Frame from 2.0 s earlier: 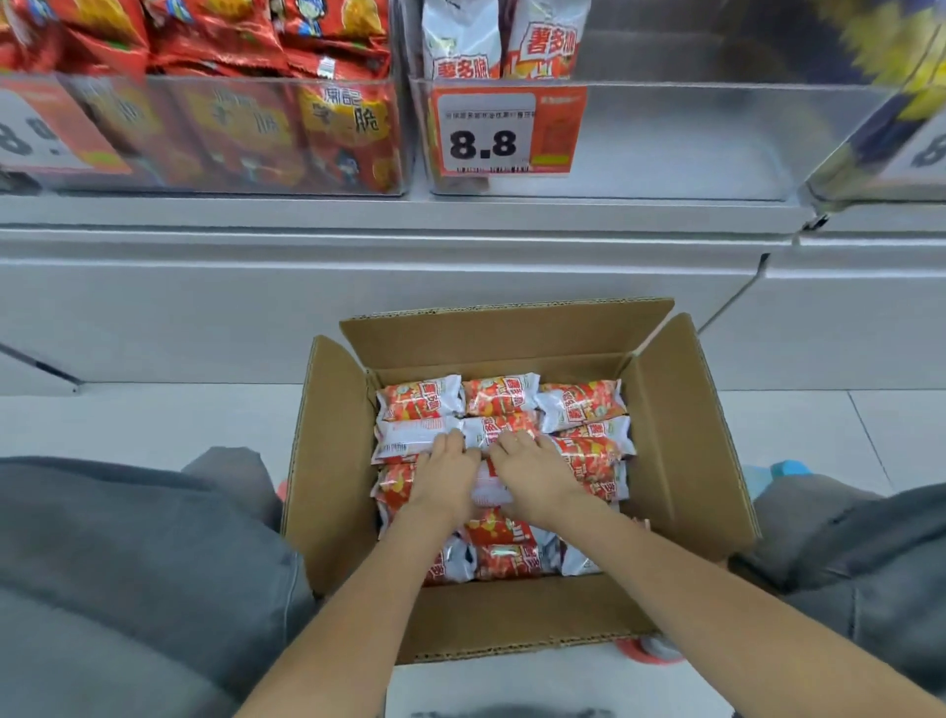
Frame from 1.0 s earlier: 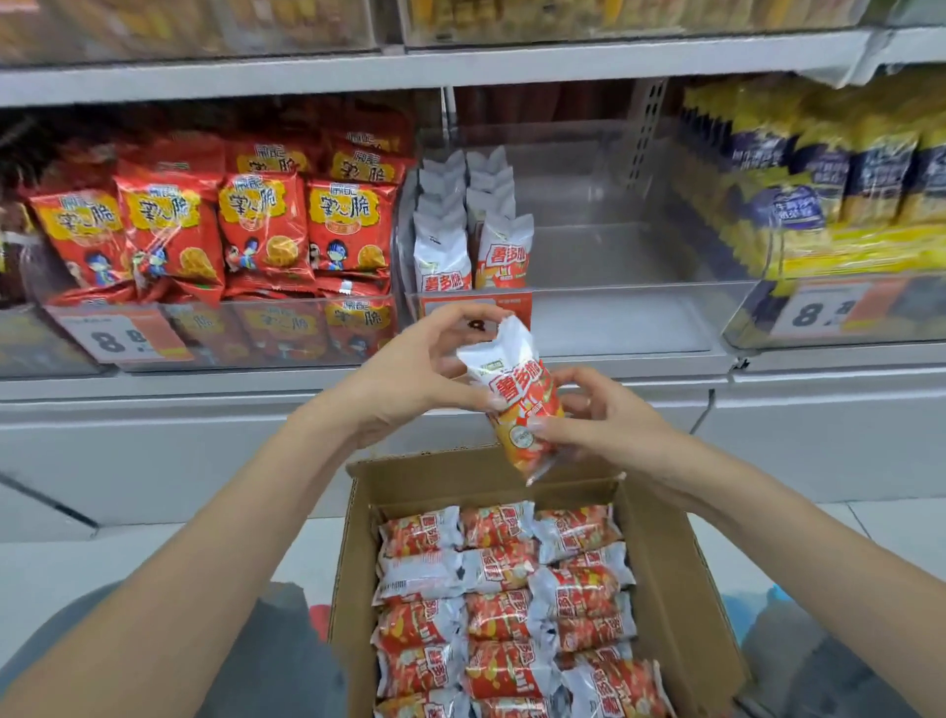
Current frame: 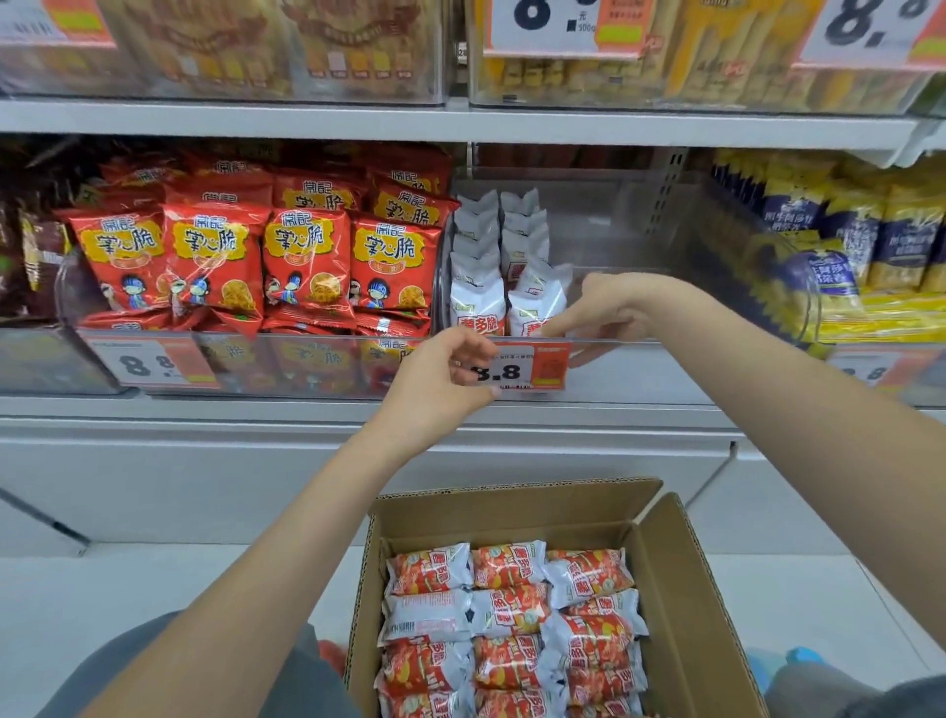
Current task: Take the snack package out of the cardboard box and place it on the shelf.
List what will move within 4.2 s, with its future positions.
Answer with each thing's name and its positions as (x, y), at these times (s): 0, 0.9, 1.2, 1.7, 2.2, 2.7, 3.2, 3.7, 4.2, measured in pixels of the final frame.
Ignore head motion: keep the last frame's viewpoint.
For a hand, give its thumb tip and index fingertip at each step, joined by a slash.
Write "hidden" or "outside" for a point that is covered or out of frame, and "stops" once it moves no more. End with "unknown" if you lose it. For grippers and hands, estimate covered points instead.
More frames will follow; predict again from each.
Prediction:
red and white snack pack: (426, 662) (426, 662) (426, 662) (426, 662) (426, 662) (450, 661) (462, 664) (528, 579) (520, 462)
red and white snack pack: (591, 640) (591, 640) (591, 640) (591, 640) (591, 640) (570, 641) (562, 603) (618, 531) (595, 485)
left hand: (501, 385)/(499, 350) (504, 384)/(502, 354) (503, 385)/(500, 355) (482, 452)/(490, 424) (408, 689)/(416, 651) (419, 669)/(430, 626) (455, 660)/(441, 629) (554, 553)/(523, 522) (521, 407)/(502, 412)
right hand: (534, 339)/(548, 322) (516, 333)/(541, 276) (519, 331)/(539, 268) (598, 388)/(614, 383) (590, 645)/(571, 591) (571, 682)/(565, 606) (540, 639)/(557, 579) (579, 500)/(593, 478) (574, 485)/(551, 431)

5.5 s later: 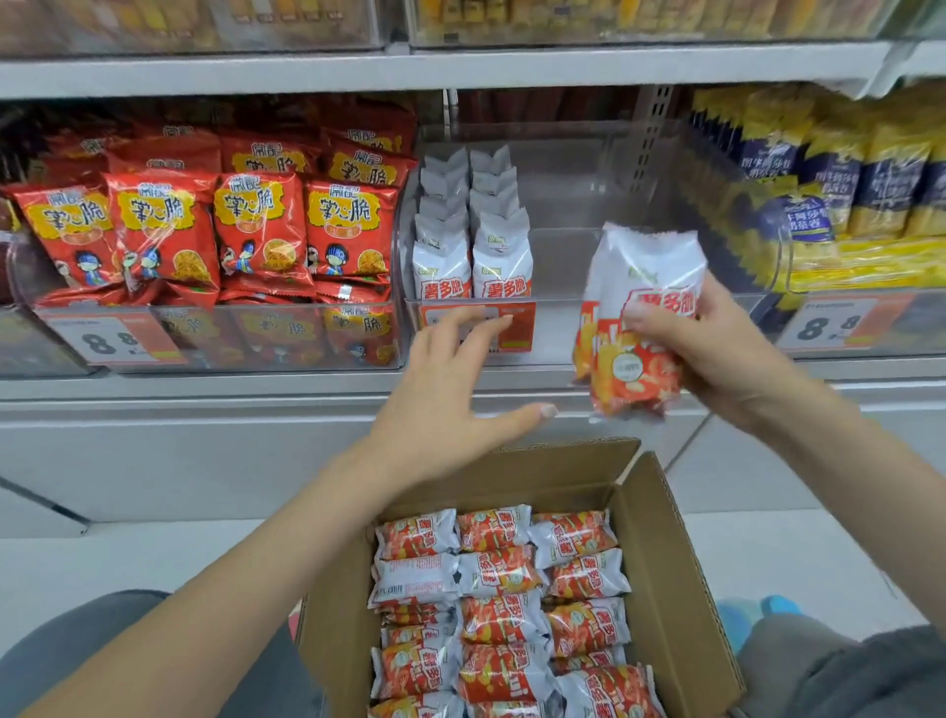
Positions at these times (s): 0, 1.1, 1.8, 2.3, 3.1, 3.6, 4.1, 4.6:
red and white snack pack: (590, 323) (562, 170) (536, 163) stops
red and white snack pack: (643, 321) (551, 217) (546, 211) stops
red and white snack pack: (609, 694) (609, 694) (609, 694) (609, 694) (609, 694) (609, 694) (586, 694) (581, 685)
left hand: (546, 414)/(511, 314) (464, 382)/(464, 284) (464, 387)/(464, 287) (455, 380)/(464, 286) (458, 390)/(464, 289) (476, 393)/(470, 301) (443, 671)/(458, 630) (492, 698)/(498, 627)
right hand: (629, 324)/(618, 265) (515, 214)/(574, 186) (506, 248)/(526, 205) (503, 231)/(538, 191) (492, 225)/(530, 181) (609, 269)/(617, 223) (598, 713)/(595, 666) (588, 717)/(582, 642)

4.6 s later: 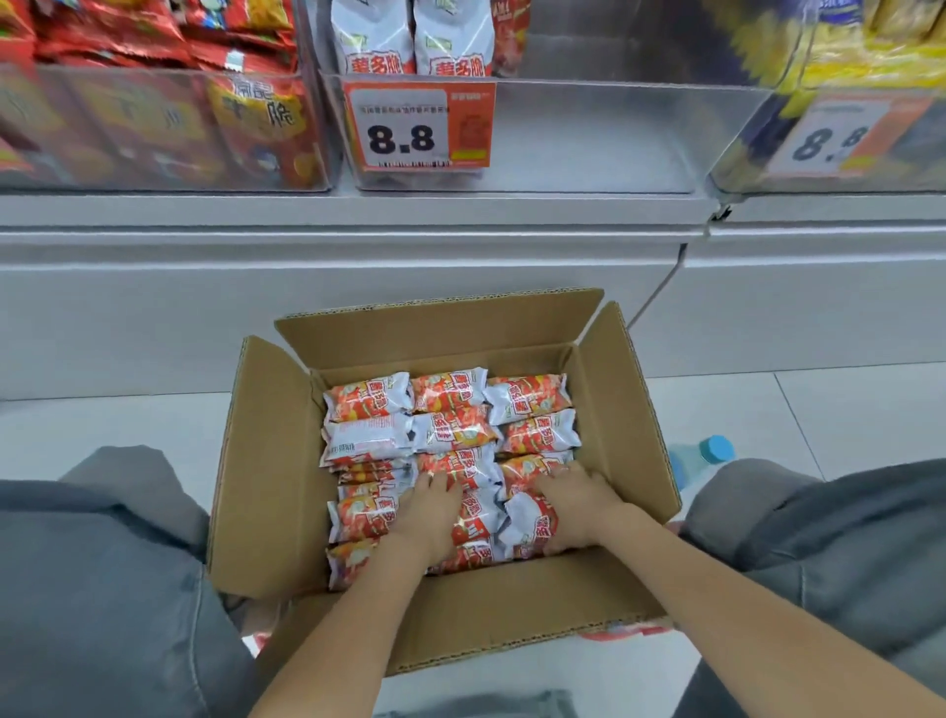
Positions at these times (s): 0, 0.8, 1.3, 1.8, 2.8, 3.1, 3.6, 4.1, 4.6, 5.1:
red and white snack pack: (473, 515) (432, 188) (471, 97) (494, 116) outside outside outside outside stops
red and white snack pack: (529, 523) (606, 129) (594, 31) (584, 96) outside (518, 26) (518, 36) (522, 42) (523, 43) (512, 45)
left hand: (446, 538)/(453, 481) (469, 158)/(477, 175) outside/(482, 61) (585, 221)/(471, 35) (433, 99)/(408, 40) (448, 100)/(422, 50) (435, 126)/(415, 53) (441, 134)/(421, 54) (443, 135)/(422, 56) (450, 115)/(425, 51)
right hand: (534, 547)/(532, 488) (582, 117)/(505, 159) (595, 52)/(502, 118) (570, 98)/(512, 100) outside (498, 64)/outside (499, 99)/outside (500, 102)/outside (508, 66)/outside (498, 41)/outside

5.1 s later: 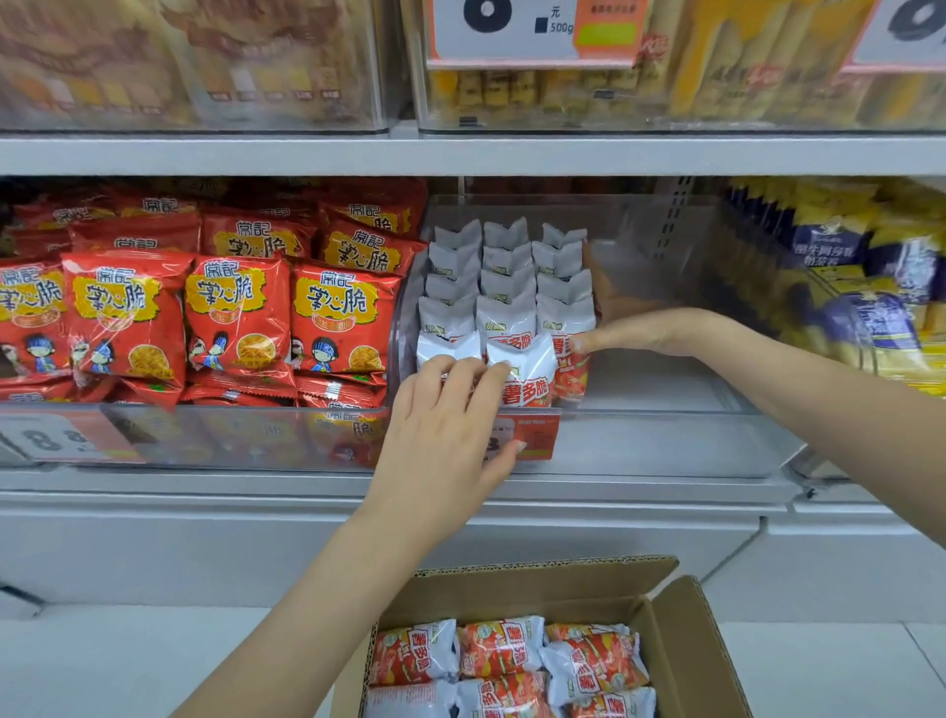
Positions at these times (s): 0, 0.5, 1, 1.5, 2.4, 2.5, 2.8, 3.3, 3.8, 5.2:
red and white snack pack: (411, 702) (411, 702) (411, 702) (415, 713) (516, 710) (557, 691) (599, 570) (591, 379) (583, 392) (585, 388)
red and white snack pack: (414, 653) (414, 653) (414, 653) (414, 653) (414, 653) (414, 653) (414, 653) (414, 653) (414, 653) (456, 627)
red and white snack pack: (594, 663) (594, 663) (594, 663) (594, 663) (594, 663) (594, 663) (594, 663) (594, 663) (594, 663) (590, 622)
left hand: (515, 431)/(493, 370) (514, 436)/(490, 370) (458, 562)/(473, 501) outside/(411, 702) outside/(549, 707) outside/(596, 712) (630, 691)/(590, 580) (509, 542)/(505, 494) (504, 578)/(506, 535) (481, 674)/(436, 609)
right hand: (556, 350)/(554, 281) (557, 358)/(554, 277) (655, 443)/(647, 419) outside/(580, 700) outside/(546, 609) outside/(591, 592) (633, 601)/(640, 520) (582, 392)/(595, 339) (580, 386)/(617, 321) (565, 678)/(584, 621)

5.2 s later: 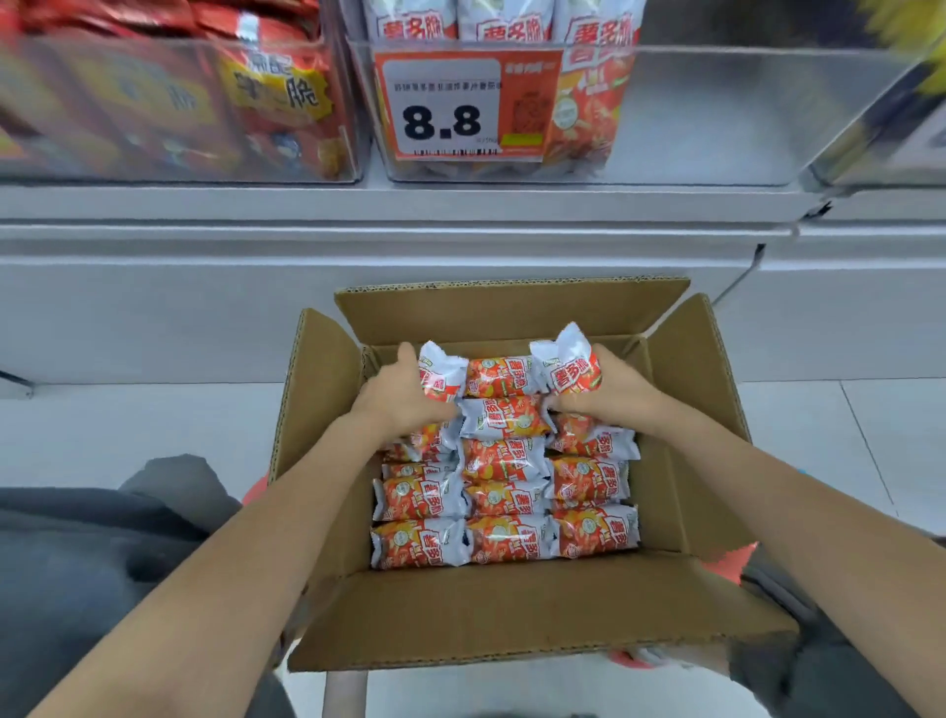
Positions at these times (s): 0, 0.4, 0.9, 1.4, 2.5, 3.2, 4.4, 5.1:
red and white snack pack: (439, 373) (497, 288) (531, 153) (593, 110) outside outside outside outside
red and white snack pack: (569, 363) (636, 268) (649, 164) (690, 174) outside outside outside outside
left hand: (464, 406)/(419, 360) (505, 217)/(531, 287) (573, 84)/(528, 119) (633, 305)/(562, 55) (545, 86)/outside (545, 80)/outside (546, 83)/outside (467, 412)/(468, 376)
right hand: (543, 403)/(563, 362) (615, 208)/(582, 246) (666, 106)/(582, 101) (712, 185)/(584, 124) outside outside outside (659, 359)/(642, 330)

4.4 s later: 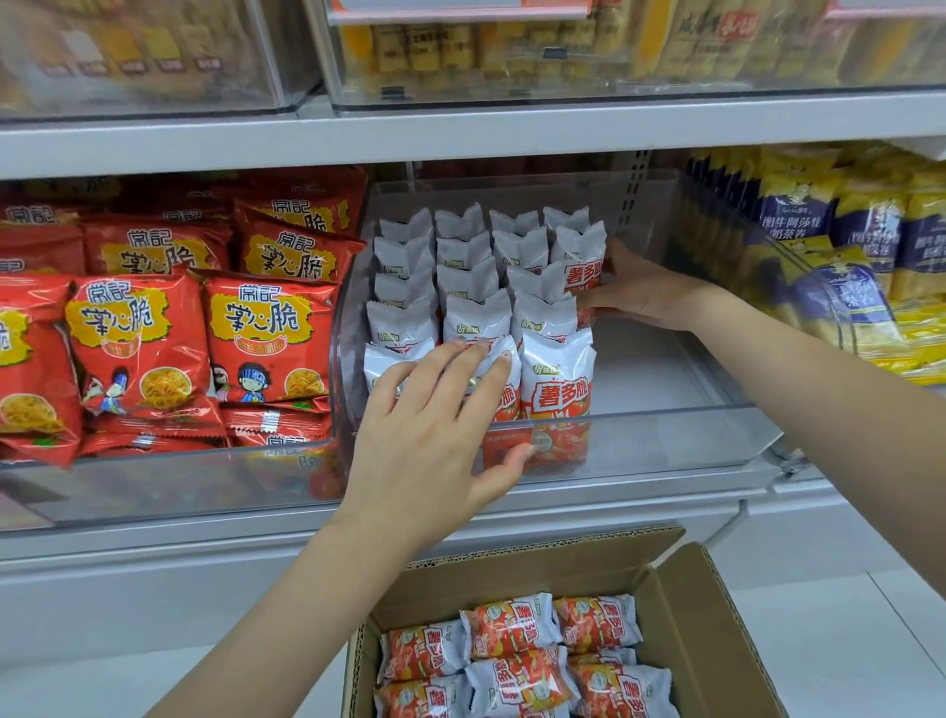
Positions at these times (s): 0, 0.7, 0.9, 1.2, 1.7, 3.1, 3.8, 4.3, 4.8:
red and white snack pack: outside outside outside outside outside (718, 625) (757, 674) (762, 703) (782, 699)
red and white snack pack: (621, 691) (621, 691) (621, 691) (599, 686) (605, 701) (686, 537) (698, 538) (704, 543) (724, 540)
left hand: (521, 433)/(487, 362) outside/(475, 671) outside outside outside (600, 540)/(573, 467) (718, 651)/(593, 449) (750, 645)/(619, 466) (783, 644)/(626, 432)
right hand: (555, 307)/(560, 250) (676, 653)/(650, 619) outside outside/(597, 671) outside/(625, 683) (728, 540)/(680, 464) (680, 560)/(645, 461) (685, 555)/(634, 463) (717, 595)/(645, 439)

